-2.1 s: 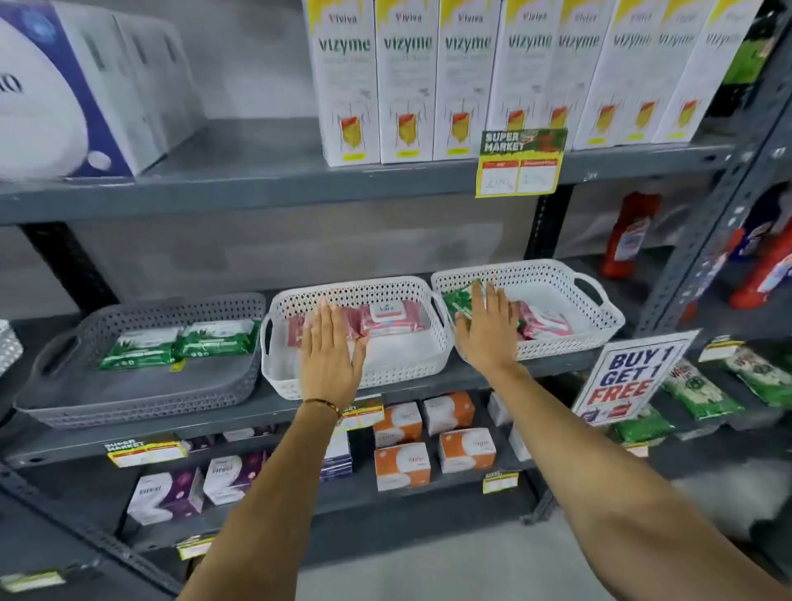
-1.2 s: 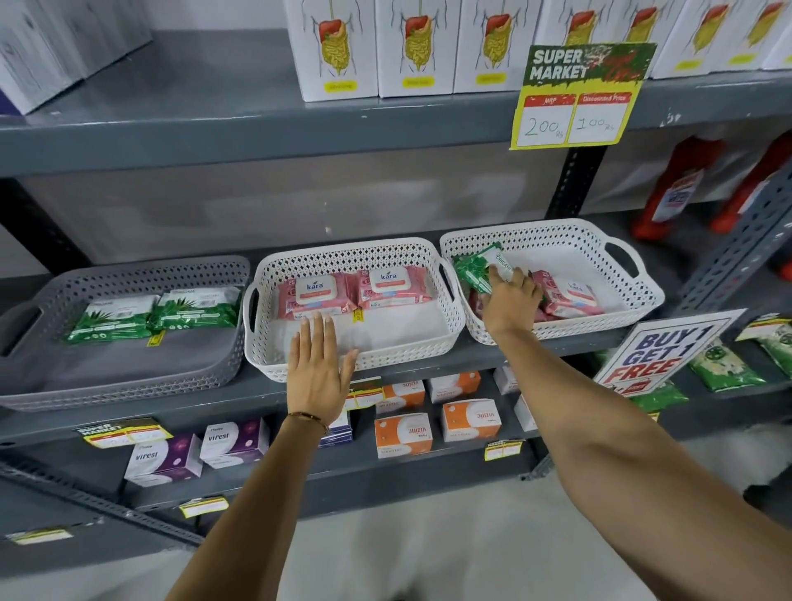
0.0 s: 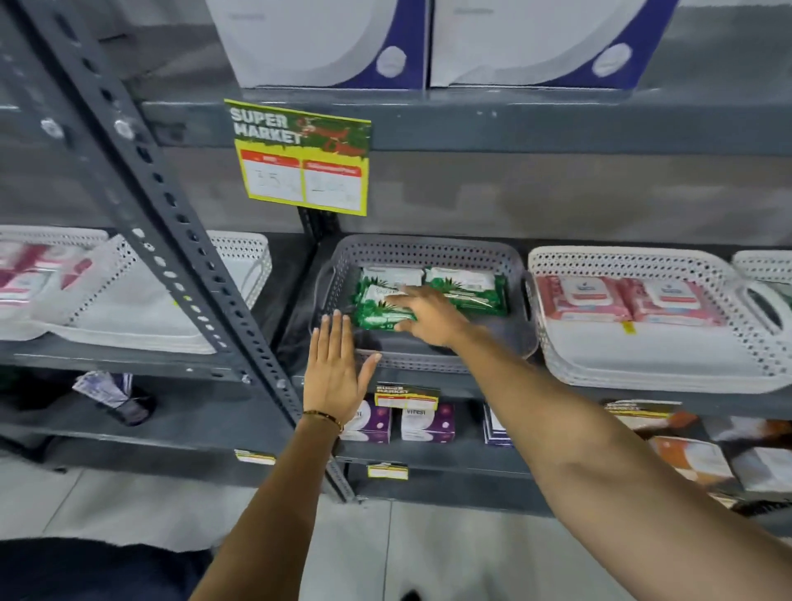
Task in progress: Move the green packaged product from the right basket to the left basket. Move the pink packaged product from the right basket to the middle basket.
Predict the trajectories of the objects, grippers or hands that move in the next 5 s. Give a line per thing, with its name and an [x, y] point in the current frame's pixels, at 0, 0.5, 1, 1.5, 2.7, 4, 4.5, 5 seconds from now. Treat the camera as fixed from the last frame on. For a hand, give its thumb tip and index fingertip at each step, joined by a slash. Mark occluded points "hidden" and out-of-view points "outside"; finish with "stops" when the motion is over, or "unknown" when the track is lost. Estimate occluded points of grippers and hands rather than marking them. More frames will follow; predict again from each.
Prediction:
green wipes pack: outside outside outside outside outside [457, 298] [463, 314] [463, 314]
left hand: [377, 347]/[342, 322] [414, 349]/[380, 325] [634, 362]/[579, 331] [756, 363]/[676, 333] [733, 360]/[668, 340] [459, 361]/[421, 328] [556, 371]/[513, 342] [763, 383]/[684, 347]
right hand: [397, 325]/[388, 293] [431, 291]/[431, 271] [696, 302]/[692, 278] outside outside [460, 336]/[469, 290] [587, 292]/[591, 263] outside

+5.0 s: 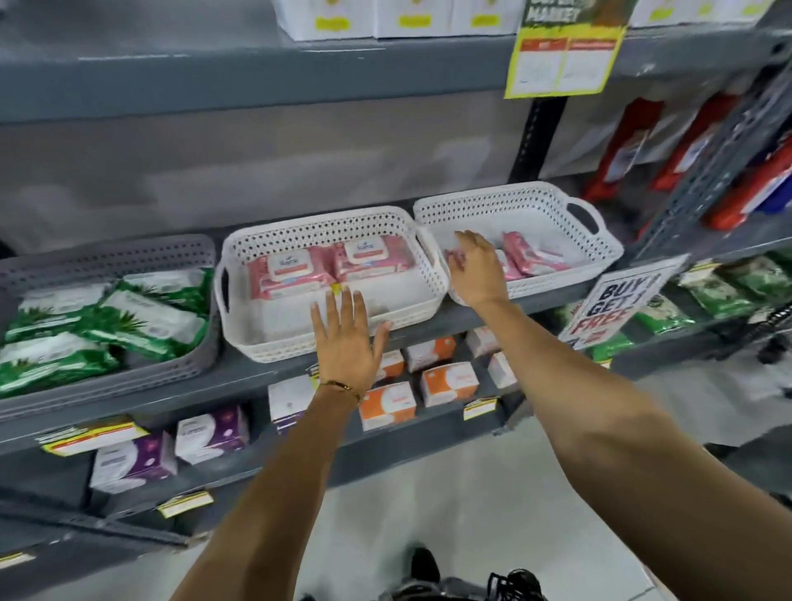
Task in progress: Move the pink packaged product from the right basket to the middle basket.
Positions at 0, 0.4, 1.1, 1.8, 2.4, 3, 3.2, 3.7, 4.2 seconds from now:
pink wipes pack: [497, 264] [473, 265] [467, 236] [304, 303] [301, 311] stops
pink wipes pack: [533, 254] [533, 254] [533, 254] [533, 254] [533, 254] [529, 260] [528, 261] [480, 227] [368, 284]
left hand: [388, 317]/[353, 299] [412, 306]/[380, 296] [408, 311]/[380, 298] [299, 331]/[268, 317] [392, 313]/[356, 297] [393, 312]/[356, 295] [394, 314]/[356, 295] [393, 315]/[359, 301] [340, 320]/[313, 302]
right hand: [457, 257]/[459, 234] [495, 275]/[484, 238] [469, 258]/[484, 226] [322, 320]/[300, 277] [501, 257]/[500, 233] [528, 270]/[523, 235] [534, 270]/[523, 245] [478, 252]/[487, 206] [380, 301]/[359, 257]

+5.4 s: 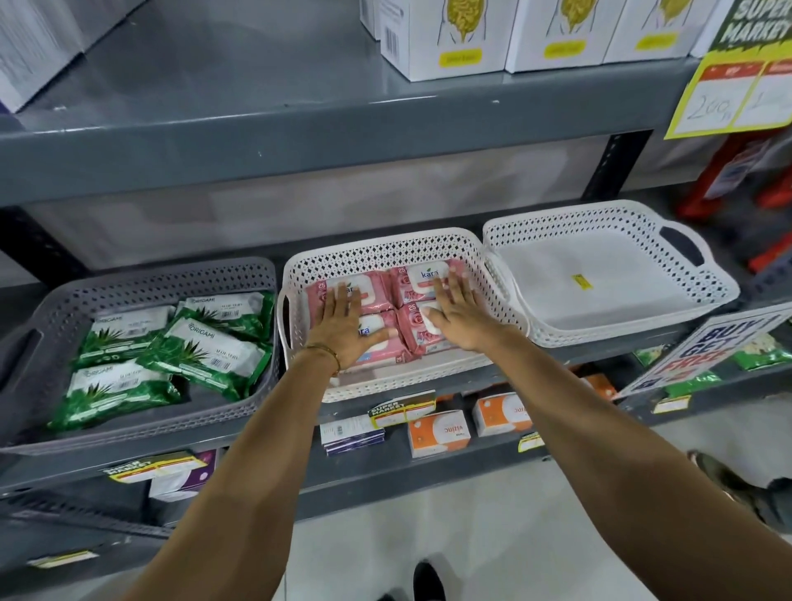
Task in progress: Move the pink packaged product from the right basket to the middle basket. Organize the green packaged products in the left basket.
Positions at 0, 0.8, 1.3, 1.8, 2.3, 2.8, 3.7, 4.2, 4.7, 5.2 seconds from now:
green wipes pack: [114, 392] [114, 392] [114, 392] [114, 392] [167, 377] [155, 376] [162, 379] [157, 382] [164, 388] [164, 385]
green wipes pack: [207, 356] [207, 356] [207, 356] [207, 356] [182, 359] [192, 374] [208, 370] [211, 372] [219, 373] [220, 372]
left hand: [391, 330]/[357, 285] [387, 307]/[360, 275] [381, 301]/[358, 275] [176, 316]/[154, 285] [123, 412]/[128, 353] [114, 412]/[120, 355] [151, 337]/[139, 305] [143, 330]/[131, 303] [158, 334]/[140, 306] [154, 334]/[141, 309]
right hand: [424, 308]/[434, 274] [417, 294]/[426, 265] [416, 295]/[425, 266] [257, 302]/[268, 268] [192, 386]/[195, 323] [225, 381]/[193, 343] [178, 337]/[196, 301] [178, 331]/[202, 299] [183, 338]/[206, 301] [181, 337]/[208, 304]

